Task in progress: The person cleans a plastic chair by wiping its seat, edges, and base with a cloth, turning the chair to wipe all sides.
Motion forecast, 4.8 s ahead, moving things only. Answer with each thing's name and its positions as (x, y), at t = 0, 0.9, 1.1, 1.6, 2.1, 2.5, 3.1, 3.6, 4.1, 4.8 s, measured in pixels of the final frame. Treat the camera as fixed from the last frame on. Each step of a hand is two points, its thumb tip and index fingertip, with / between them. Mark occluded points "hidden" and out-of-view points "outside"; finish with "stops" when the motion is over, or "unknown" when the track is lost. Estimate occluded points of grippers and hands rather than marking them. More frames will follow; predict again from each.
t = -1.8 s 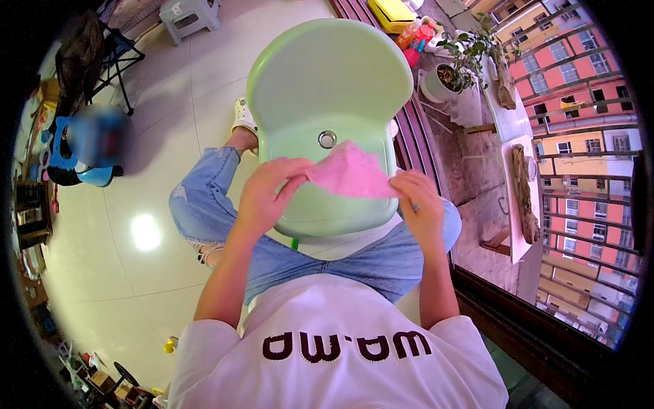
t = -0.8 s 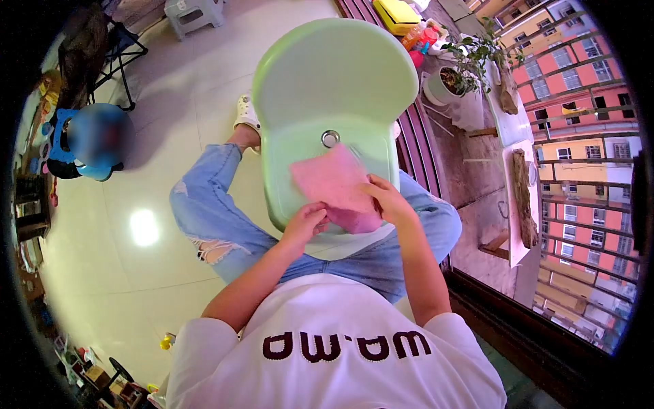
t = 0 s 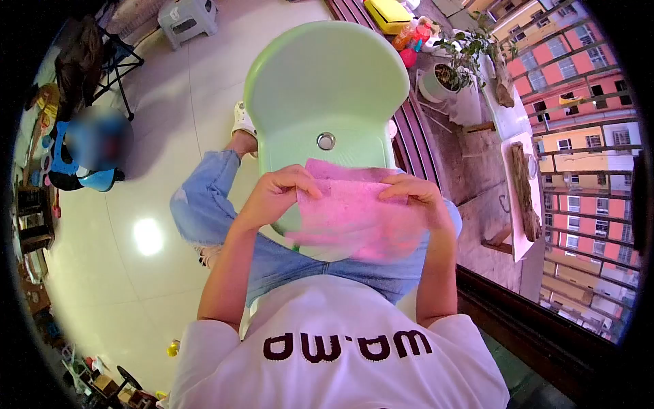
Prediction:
pink cleaning cloth: (356, 213) (355, 165) (412, 93) (305, 36) (399, 54) (308, 34) (296, 50) (388, 63) (278, 53) (340, 35)
left hand: (306, 197)/(317, 194) (300, 130)/(301, 117) (247, 79)/(246, 66) (227, 56)/(261, 56) (230, 57)/(267, 53) (215, 64)/(246, 52) (219, 69)/(247, 60) (230, 66)/(259, 61) (202, 73)/(226, 62) (236, 70)/(255, 65)
right hand: (395, 199)/(385, 194) (377, 156)/(362, 152) (393, 107)/(393, 98) (270, 76)/(263, 43) (382, 53)/(392, 37) (282, 64)/(277, 33) (298, 89)/(270, 74) (372, 78)/(388, 50) (261, 98)/(250, 75) (328, 54)/(320, 23)

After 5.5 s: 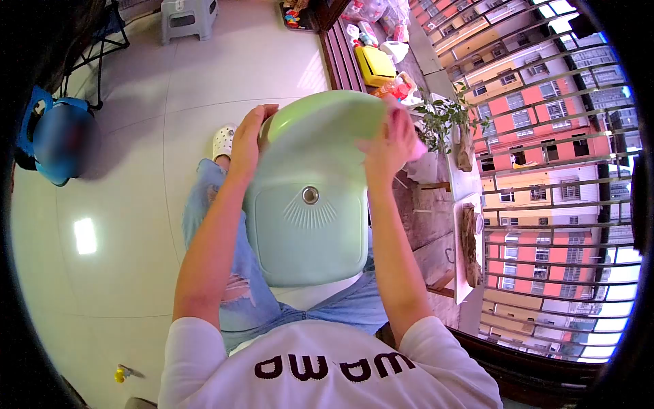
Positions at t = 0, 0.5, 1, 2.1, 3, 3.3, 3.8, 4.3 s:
pink cleaning cloth: (396, 133) (274, 142) (380, 116) (296, 121) (338, 146) (346, 171) (359, 145) (394, 128)
light green plastic chair: (315, 176) (319, 175) (320, 175) (311, 176) (318, 176) (323, 178) (347, 184) (352, 190)
left hand: (259, 109)/(276, 109) (214, 103)/(238, 99) (259, 112)/(276, 114) (237, 108)/(269, 109) (254, 115)/(274, 115) (279, 123)/(281, 107) (318, 112)/(321, 89) (320, 111)/(321, 89)
right hand: (370, 124)/(394, 106) (264, 179)/(253, 166) (367, 131)/(379, 101) (278, 170)/(264, 143) (328, 176)/(315, 157) (348, 191)/(340, 177) (357, 175)/(350, 154) (383, 163)/(379, 139)

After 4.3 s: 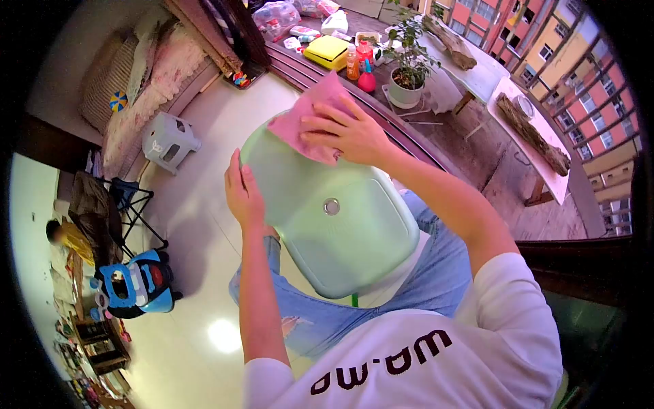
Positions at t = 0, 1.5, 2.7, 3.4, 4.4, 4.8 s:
pink cleaning cloth: (315, 118) (266, 156) (303, 218) (353, 124) (251, 164) (314, 120)
light green plastic chair: (325, 191) (308, 192) (318, 192) stops
left hand: (245, 167)/(237, 151) (202, 174)/(231, 153) (239, 165)/(240, 158) (218, 170)/(240, 156) (215, 173)/(237, 159) (224, 170)/(243, 159)
right hand: (336, 149)/(309, 138) (264, 185)/(249, 160) (317, 234)/(303, 229) (344, 159)/(350, 122) (266, 157)/(243, 144) (326, 128)/(323, 104)

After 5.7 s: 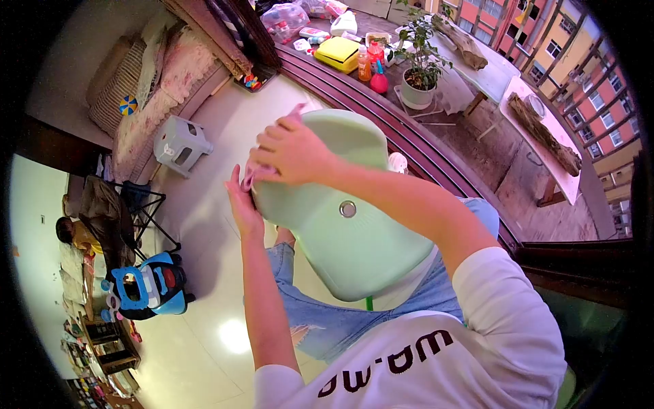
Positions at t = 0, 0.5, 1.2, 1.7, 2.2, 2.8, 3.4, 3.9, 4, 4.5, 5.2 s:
pink cleaning cloth: (264, 155) (383, 141) (287, 128) (270, 151) (303, 136) (282, 148) (283, 149) (280, 148) (286, 143) (288, 136) (335, 134)
light green plastic chair: (339, 194) (342, 193) (345, 195) (339, 196) (334, 194) (322, 202) (318, 205) (317, 207) (317, 206) (317, 206) (328, 198)
right hand: (260, 177)/(260, 155) (387, 130)/(371, 129) (266, 164)/(270, 132) (243, 188)/(254, 165) (311, 142)/(297, 117) (273, 181)/(250, 165) (273, 173)/(253, 154) (273, 166)/(252, 154) (276, 166)/(254, 152) (267, 168)/(249, 157) (329, 126)/(330, 106)

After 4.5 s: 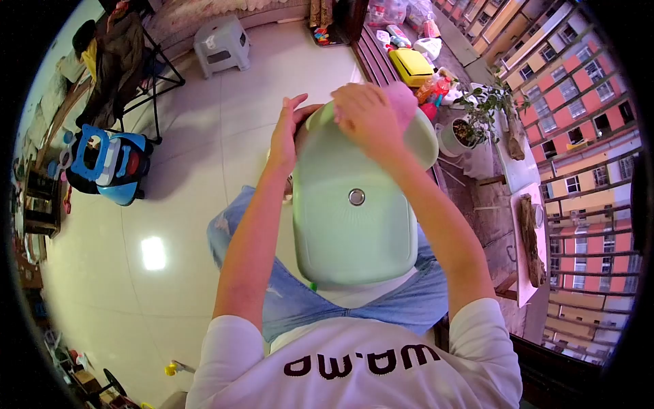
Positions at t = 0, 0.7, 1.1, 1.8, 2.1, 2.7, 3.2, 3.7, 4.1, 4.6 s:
pink cleaning cloth: (383, 105) (412, 132) (419, 157) (416, 128) (405, 181) (432, 132) (374, 98) (427, 151) (412, 184) (386, 106)
light green plastic chair: (358, 180) (369, 179) (369, 180) (373, 181) (372, 180) (367, 180) (371, 180) (373, 180) (372, 179) (367, 179)
left hand: (287, 98)/(308, 96) (319, 112)/(322, 110) (318, 112)/(318, 110) (310, 110)/(315, 109) (310, 110)/(315, 108) (305, 108)/(317, 107) (287, 106)/(306, 103) (296, 108)/(310, 103) (297, 108)/(311, 103) (288, 107)/(306, 102)
right hand: (341, 116)/(335, 96) (413, 122)/(423, 109) (443, 133)/(432, 128) (413, 126)/(424, 112) (421, 169)/(421, 163) (402, 108)/(415, 97) (328, 123)/(327, 105) (425, 141)/(440, 128) (435, 165)/(421, 157) (338, 114)/(344, 95)

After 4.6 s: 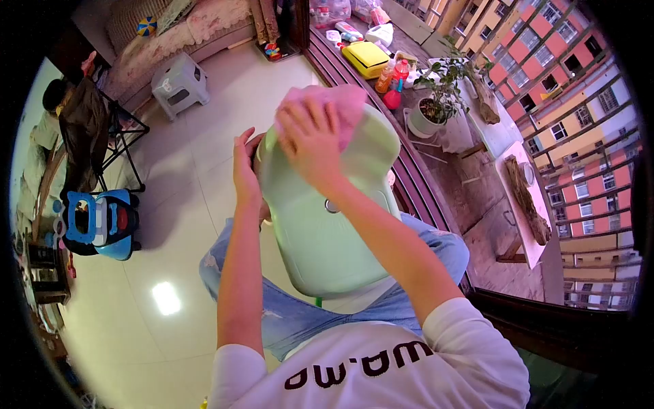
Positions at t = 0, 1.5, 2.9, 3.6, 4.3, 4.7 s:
pink cleaning cloth: (327, 112) (365, 138) (334, 179) (283, 184) (388, 187) (333, 206)
light green plastic chair: (330, 188) (337, 187) (323, 186) (315, 189) (329, 188) (335, 189)
left hand: (235, 139)/(255, 128) (263, 135)/(270, 132) (242, 134)/(270, 130) (227, 132)/(263, 125) (261, 135)/(267, 134) (260, 135)/(266, 133)
right hand: (282, 134)/(283, 114) (374, 164)/(351, 151) (344, 198)/(325, 191) (291, 208)/(265, 201) (383, 206)/(371, 192) (324, 229)/(314, 214)

